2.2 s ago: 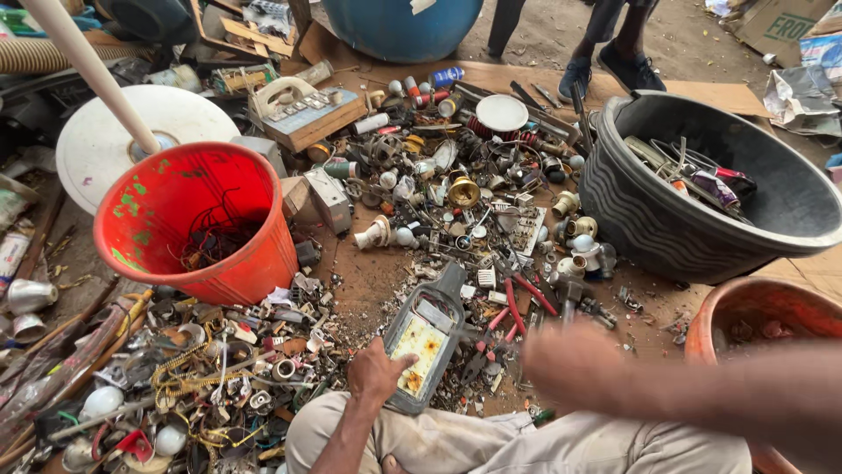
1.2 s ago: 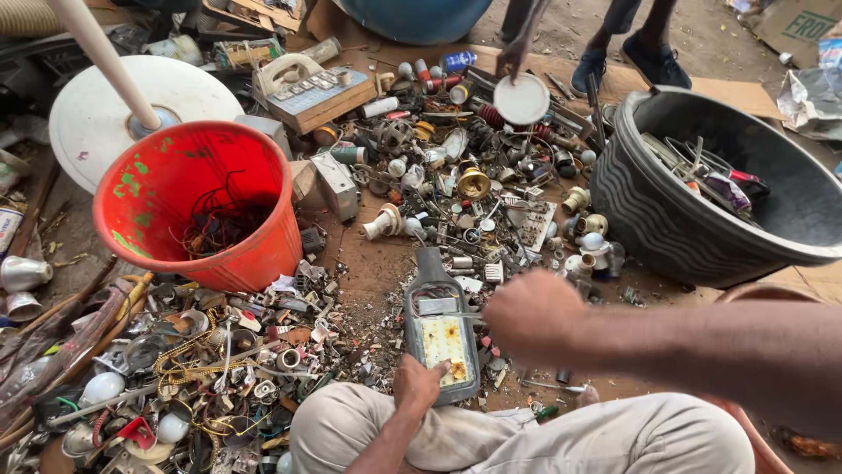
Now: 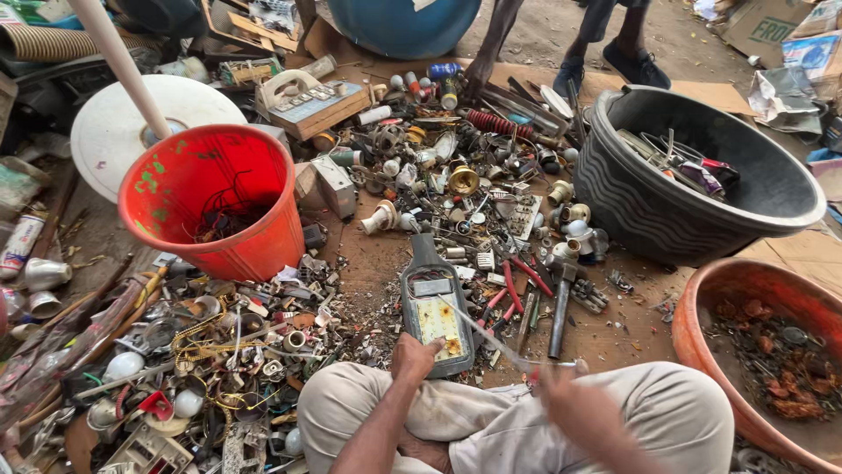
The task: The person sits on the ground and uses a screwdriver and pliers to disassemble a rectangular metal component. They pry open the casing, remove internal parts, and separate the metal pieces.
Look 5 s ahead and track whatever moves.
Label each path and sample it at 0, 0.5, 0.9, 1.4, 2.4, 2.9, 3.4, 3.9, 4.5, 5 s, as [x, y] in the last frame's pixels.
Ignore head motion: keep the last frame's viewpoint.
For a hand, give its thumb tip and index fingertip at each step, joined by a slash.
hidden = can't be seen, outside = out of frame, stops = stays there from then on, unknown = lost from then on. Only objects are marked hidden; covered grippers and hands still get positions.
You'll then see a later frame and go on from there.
long screwdriver with red and blue handle: [522, 365] [467, 251] [522, 363] [520, 362] [527, 291] [528, 299] [481, 248] [454, 248] [477, 382] [500, 257]
left hand: [443, 343]/[415, 348] [445, 341]/[419, 347] [448, 341]/[420, 346] [444, 335]/[420, 344] [446, 334]/[425, 341] [447, 332]/[422, 338] [449, 327]/[413, 324] [452, 326]/[416, 322] [449, 326]/[421, 328] [448, 322]/[419, 320]
right hand: [543, 387]/[544, 369] [501, 257]/[503, 254] [531, 389]/[538, 367] [524, 387]/[530, 381] [538, 306]/[541, 297] [538, 313]/[544, 298] [508, 227]/[518, 236] [479, 245]/[492, 240] [516, 344]/[528, 342] [505, 261]/[533, 262]

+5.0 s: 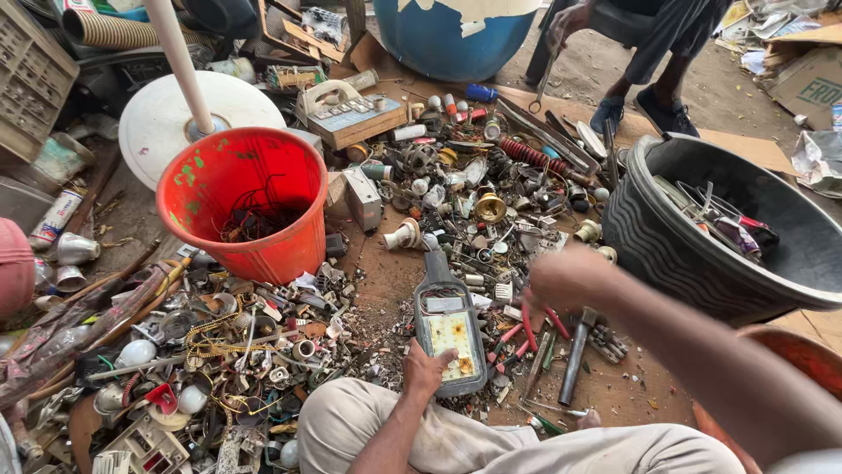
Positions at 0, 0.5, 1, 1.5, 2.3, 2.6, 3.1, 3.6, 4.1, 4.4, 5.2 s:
gray metal LED lamp housing: [447, 332] [448, 333] [452, 326] [453, 327] [451, 329] [451, 335] [452, 333] [463, 327] [466, 320] [465, 303] [469, 306]
long screwdriver with red and blue handle: [524, 295] [509, 385] [487, 410] [470, 408] [483, 400] [492, 395] [487, 392] [469, 440] [457, 421] [474, 411] [497, 413]
left hand: [458, 351]/[429, 344] [459, 350]/[429, 347] [441, 331]/[427, 342] [431, 330]/[430, 345] [427, 315]/[403, 321] [447, 254]/[414, 256] [447, 253]/[429, 269] [410, 282]/[408, 310] [410, 293]/[399, 318] [412, 285]/[386, 281] [411, 281]/[398, 306]
right hand: [528, 300]/[558, 305] [521, 404]/[534, 396] [483, 420]/[496, 405] [471, 406]/[472, 413] [481, 407]/[486, 404] [488, 404]/[500, 401] [484, 402]/[494, 394] [469, 420]/[467, 430] [455, 419]/[455, 428] [470, 420]/[474, 425] [495, 419]/[499, 420]

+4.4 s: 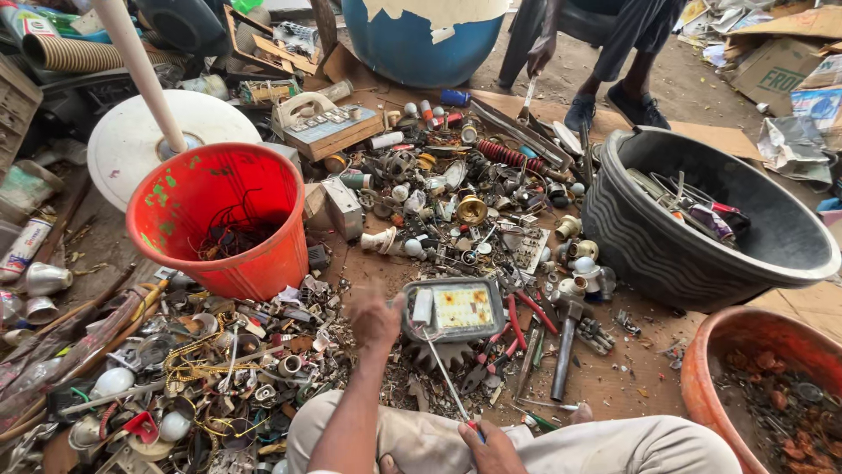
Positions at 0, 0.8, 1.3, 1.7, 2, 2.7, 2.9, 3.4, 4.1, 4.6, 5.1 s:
gray metal LED lamp housing: [450, 309] [455, 312] [447, 317] [442, 317] [438, 323] [448, 321] [448, 321] stops
long screwdriver with red and blue handle: [467, 419] [489, 415] [492, 424] [467, 411] [483, 389] [494, 385] [495, 386] [494, 386] [500, 395] stops
small rectangular LED driver with wires: [422, 305] [422, 305] [422, 305] [422, 305] [422, 305] [428, 320] [427, 317] [416, 306] [423, 350] [414, 349] [405, 351]
left hand: [395, 295]/[367, 293] [394, 292]/[383, 318] [387, 297]/[380, 322] [380, 304]/[375, 323] [378, 304]/[370, 321] [433, 340]/[409, 312] [423, 306]/[412, 308] [384, 300]/[390, 285] [382, 338]/[382, 328] [367, 334]/[374, 327] [375, 329]/[369, 322]
right hand: [463, 428]/[468, 433] [489, 425]/[493, 425] [490, 430]/[503, 432] [457, 398]/[464, 392] [478, 401]/[487, 398] [487, 397]/[497, 402] [486, 396]/[496, 400] [483, 398]/[493, 401] [482, 405]/[494, 382] [410, 351]/[419, 327] [408, 363]/[415, 334]

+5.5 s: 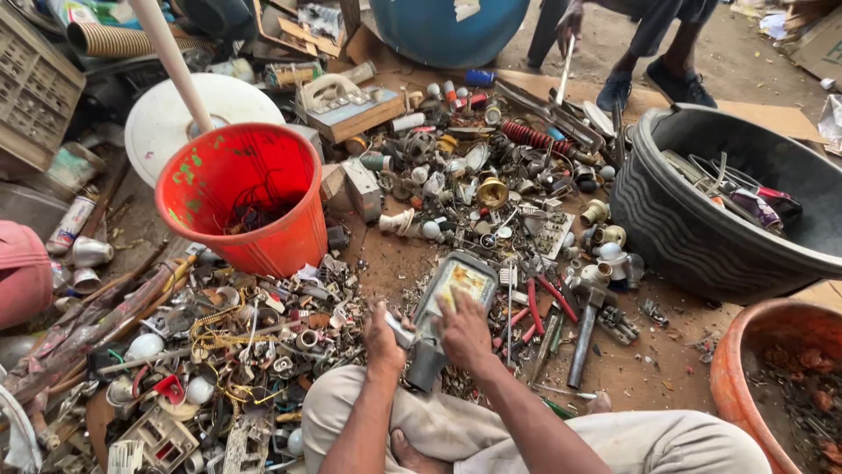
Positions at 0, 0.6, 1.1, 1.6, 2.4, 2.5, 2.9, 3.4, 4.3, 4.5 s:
gray metal LED lamp housing: [453, 302] [450, 293] [463, 295] [460, 301] [473, 310] [473, 320] [484, 324] [475, 290] [465, 306] [462, 305]
small rectangular LED driver with wires: [396, 329] [409, 339] [430, 280] [405, 287] stops
left hand: [381, 300]/[385, 302] [408, 325]/[402, 319] [433, 285]/[409, 261] [438, 338]/[419, 339] [437, 329]/[423, 334] [437, 328]/[424, 333] [425, 316]/[422, 328] [450, 353]/[425, 318] [441, 323]/[411, 307] [431, 308]/[414, 301]
right hand: [436, 315]/[440, 294] [433, 313]/[434, 290] [435, 330]/[438, 319] [448, 304]/[452, 305] [443, 291]/[443, 296] [446, 296]/[446, 300] [443, 305]/[438, 309] [447, 289]/[443, 295] [512, 316]/[508, 316] [508, 368]/[520, 364]

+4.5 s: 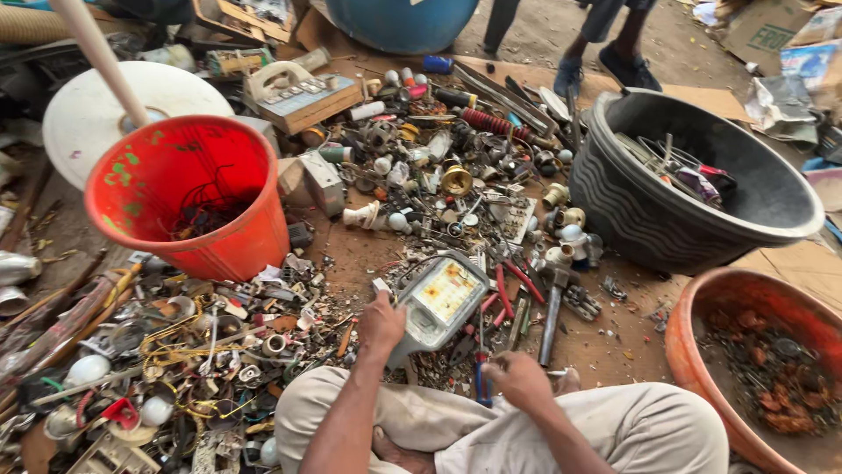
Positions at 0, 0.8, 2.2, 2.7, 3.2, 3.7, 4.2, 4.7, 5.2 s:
gray metal LED lamp housing: [438, 303] [447, 307] [443, 303] [443, 302] [443, 302] [442, 302] [443, 304] [434, 318] [454, 321]
long screwdriver with red and blue handle: [480, 353] [547, 344] [502, 363] [503, 363] [505, 364] [461, 307] [444, 301] [405, 302] [404, 283]
left hand: [406, 307]/[389, 302] [401, 304]/[393, 304] [403, 314]/[403, 313] [403, 314]/[403, 312] [403, 314]/[403, 313] [401, 314]/[403, 313] [403, 314]/[404, 317] [403, 316]/[401, 302] [421, 312]/[421, 306]
right hand: [487, 363]/[497, 358] [557, 375]/[569, 361] [535, 395]/[537, 359] [535, 395]/[537, 361] [537, 396]/[538, 363] [514, 311]/[493, 308] [482, 306]/[506, 302] [467, 299]/[452, 291] [432, 258]/[443, 227]

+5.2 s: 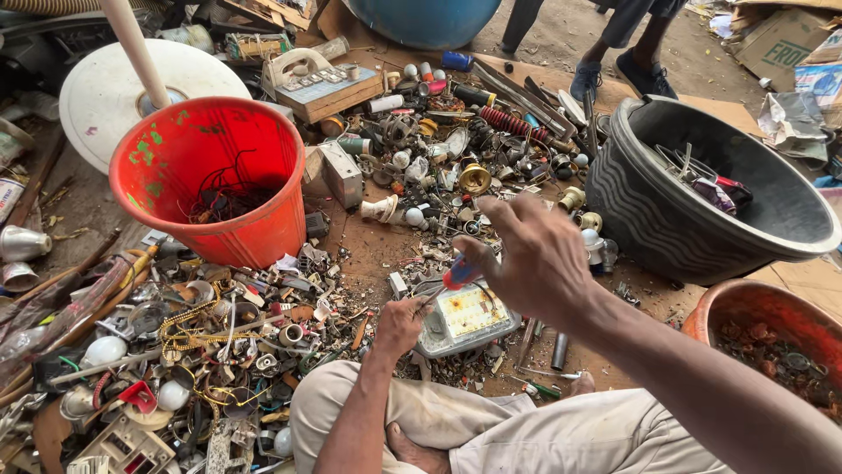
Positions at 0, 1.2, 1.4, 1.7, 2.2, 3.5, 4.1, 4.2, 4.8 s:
long screwdriver with red and blue handle: [449, 282] [432, 272] [432, 264] [472, 270] [530, 319] [609, 418] stops
small rectangular LED driver with wires: [397, 284] [397, 284] [397, 284] [397, 284] [392, 282] [487, 370] [492, 389] [490, 391] [485, 385]
left hand: [428, 310]/[428, 304] [430, 305]/[430, 295] [435, 305]/[424, 301] [423, 301]/[417, 285] [401, 298]/[398, 293] [422, 361]/[424, 358] [465, 358]/[469, 362] [459, 356]/[465, 358] [463, 372]/[463, 362]
right hand: [459, 257]/[470, 226] [430, 265]/[412, 238] [426, 270]/[415, 229] [464, 270]/[465, 240] [544, 330]/[559, 307] [506, 392]/[521, 363] [508, 361]/[478, 386] [506, 367]/[475, 385] [501, 371]/[471, 374]

